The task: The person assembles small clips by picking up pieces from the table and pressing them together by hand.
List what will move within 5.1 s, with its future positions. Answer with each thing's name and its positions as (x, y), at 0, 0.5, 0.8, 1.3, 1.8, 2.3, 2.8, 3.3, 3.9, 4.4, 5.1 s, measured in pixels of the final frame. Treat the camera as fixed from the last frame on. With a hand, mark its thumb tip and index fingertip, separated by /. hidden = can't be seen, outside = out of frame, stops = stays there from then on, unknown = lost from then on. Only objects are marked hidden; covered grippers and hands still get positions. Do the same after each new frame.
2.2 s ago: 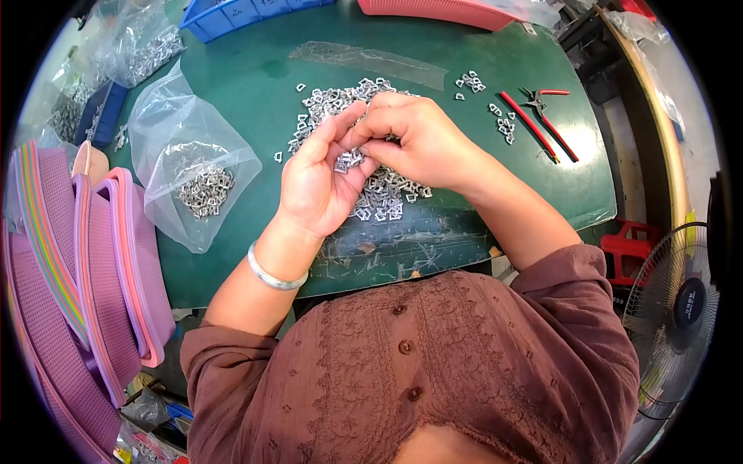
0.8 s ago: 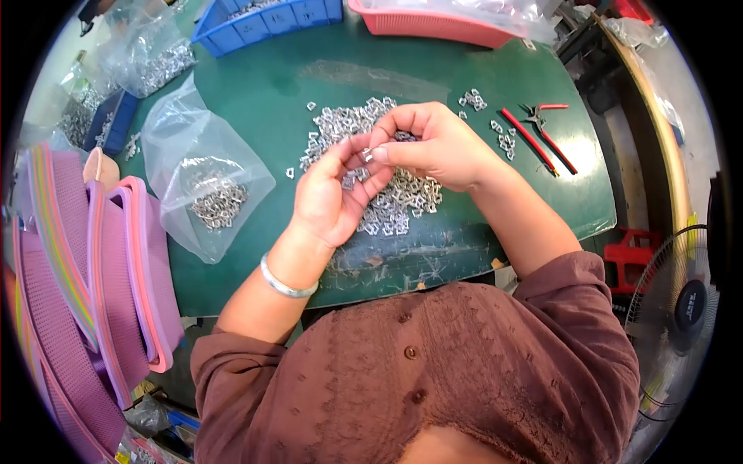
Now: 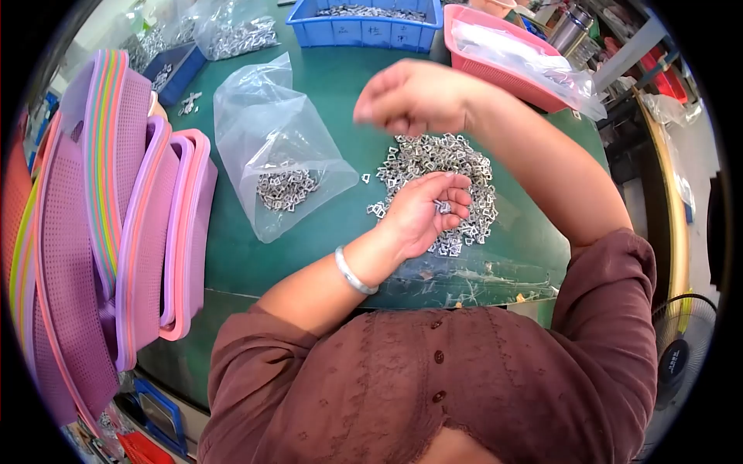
handful of small metal clips: (442, 208) (440, 200) (439, 195) (438, 193) (442, 204) (441, 209) (438, 210) (439, 207) (435, 198) (434, 195) hidden
small metal clip: hidden hidden hidden (455, 189) (461, 176) (462, 181) (459, 184) (463, 180) (492, 163) hidden hidden
left hand: (448, 176)/(467, 184) (449, 182)/(467, 179) (426, 152)/(457, 157) (417, 145)/(461, 152) (451, 169)/(465, 181) (453, 175)/(460, 192) (446, 174)/(458, 192) (448, 172)/(460, 187) (439, 165)/(458, 169) (433, 158)/(454, 152) unknown
right hand: (364, 117)/(363, 121) (250, 184)/(252, 161) (344, 161)/(326, 147) (462, 197)/(453, 183) (469, 173)/(464, 172) (472, 184)/(464, 177) (470, 185)/(463, 182) (472, 181)/(469, 178) (499, 161)/(494, 155) (453, 203)/(457, 200) (456, 202)/(460, 199)

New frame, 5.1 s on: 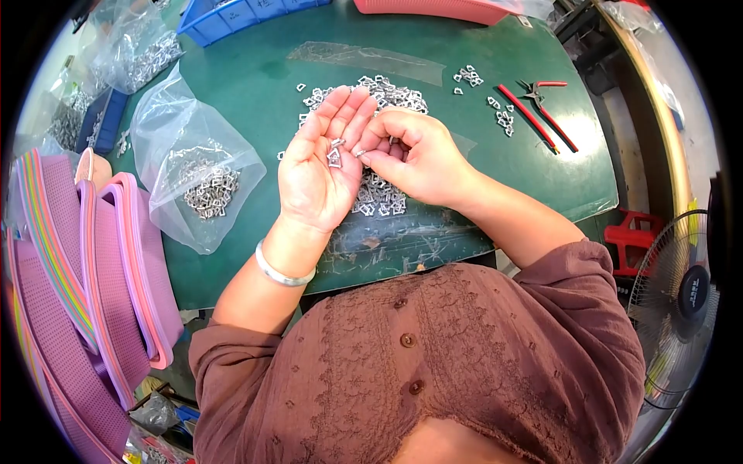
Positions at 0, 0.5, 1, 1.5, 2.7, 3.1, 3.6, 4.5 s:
handful of small metal clips: hidden hidden (331, 150) (328, 150) (351, 160) (349, 162) (344, 160) (342, 161)
right hand: (367, 156)/(370, 151) (368, 157)/(369, 154) (368, 149)/(371, 141) (370, 151)/(362, 128) (361, 156)/(362, 146) (364, 157)/(365, 151) (385, 133)/(386, 122) (357, 171)/(361, 165)

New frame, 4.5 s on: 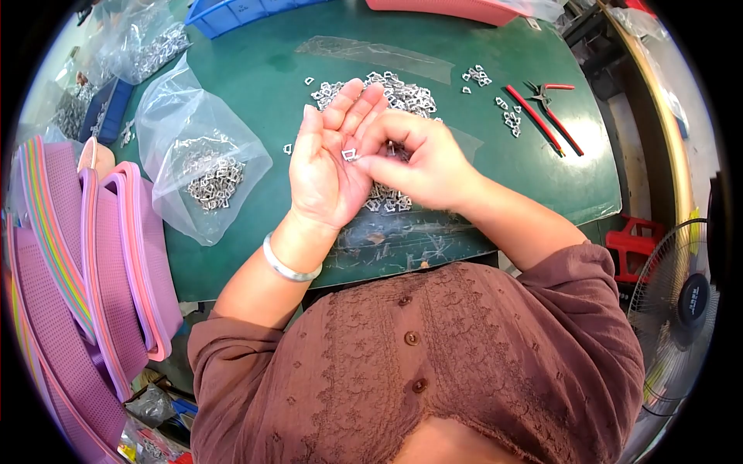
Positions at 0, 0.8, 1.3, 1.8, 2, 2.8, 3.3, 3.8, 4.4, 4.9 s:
left hand: (305, 104)/(358, 86) (316, 107)/(370, 90) (316, 105)/(372, 92) (330, 114)/(377, 113) (309, 145)/(341, 146) (241, 186)/(224, 168) (286, 259)/(252, 232) (288, 256)/(258, 230) (288, 257)/(258, 233) (280, 256)/(256, 231)
right hand: (365, 165)/(370, 159) (367, 159)/(366, 153) (370, 152)/(371, 150) (364, 168)/(354, 152) (379, 158)/(362, 125) (391, 135)/(371, 122) (392, 135)/(373, 115) (394, 129)/(376, 116) (395, 126)/(376, 115) (403, 132)/(381, 123)

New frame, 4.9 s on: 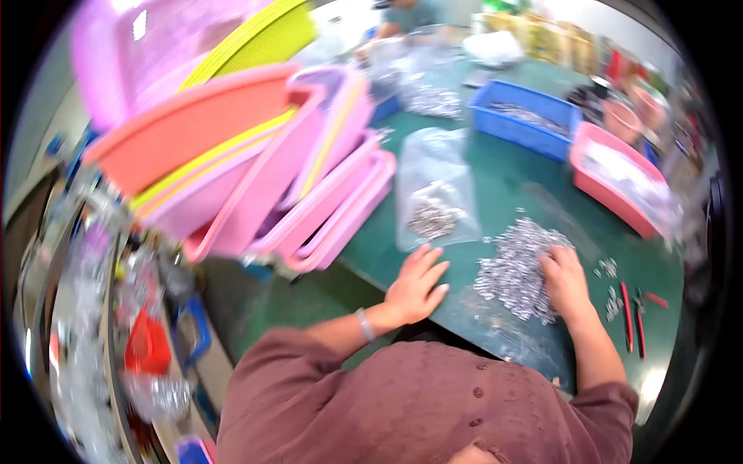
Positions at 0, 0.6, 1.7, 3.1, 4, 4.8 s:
left hand: (443, 288)/(445, 264) (509, 282)/(519, 265) (534, 237)/(552, 243) (526, 235)/(543, 242) (527, 233)/(543, 239) (530, 241)/(546, 249)
right hand: (551, 272)/(544, 260) (548, 285)/(542, 262) (545, 268)/(540, 249) (550, 258)/(546, 243) (565, 248)/(563, 247) (545, 271)/(543, 263)

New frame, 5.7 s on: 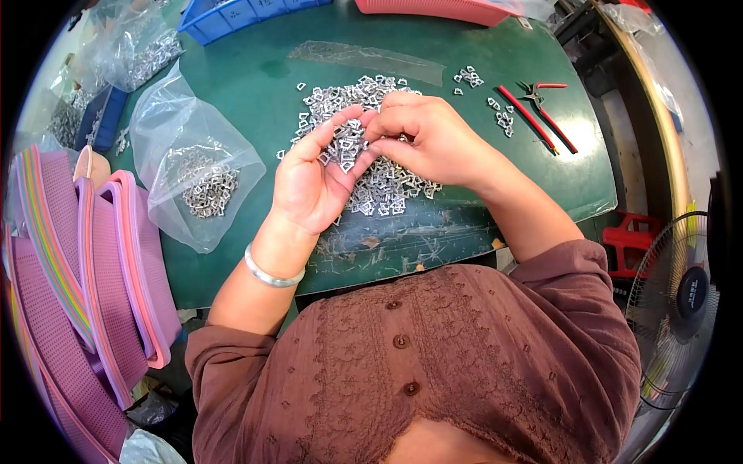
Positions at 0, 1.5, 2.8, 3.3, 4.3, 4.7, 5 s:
handful of small metal clips: (345, 145) (359, 159) (363, 163) stops
left hand: (328, 120)/(357, 108) (341, 128)/(376, 123) (355, 139)/(381, 124) (359, 139)/(382, 135) (345, 130)/(383, 125) (339, 125)/(382, 129) (353, 132)/(383, 134)
right hand: (382, 144)/(375, 135) (383, 138)/(369, 129) (396, 119)/(385, 113) (388, 144)/(381, 136) (402, 123)/(391, 107) (383, 148)/(378, 139) (382, 131)/(377, 134)

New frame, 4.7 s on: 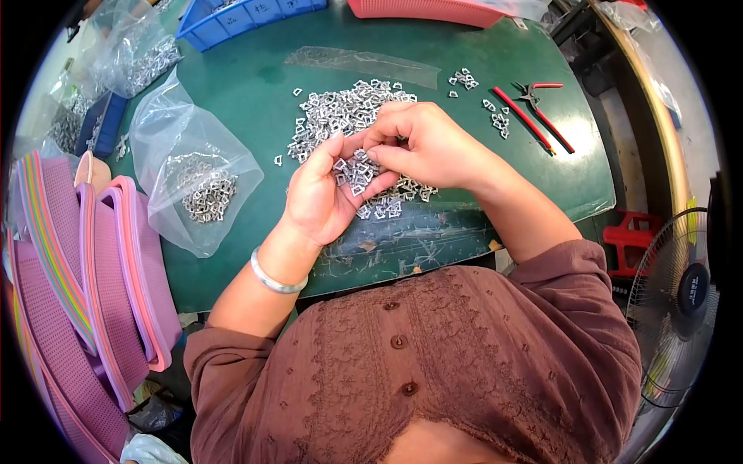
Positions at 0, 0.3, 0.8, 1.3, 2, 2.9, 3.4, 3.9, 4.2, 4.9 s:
handful of small metal clips: (356, 172) (359, 172) (351, 175) (346, 170) (361, 182) (349, 185) (344, 175) (353, 170) stops
left hand: (333, 130)/(376, 133) (348, 137)/(377, 139) (349, 140)/(364, 142) (332, 137)/(362, 134) (335, 130)/(385, 139) (356, 150)/(368, 129) (341, 139)/(368, 126) (333, 133)/(370, 133) (337, 137)/(373, 135) (343, 138)/(369, 137)
right hand: (377, 152)/(372, 144) (376, 135)/(371, 138) (372, 133)/(367, 137) (374, 127)/(374, 129) (375, 163)/(367, 159) (378, 149)/(371, 141) (378, 129)/(371, 123) (381, 151)/(366, 144) (382, 158)/(372, 150) (378, 129)/(375, 130)

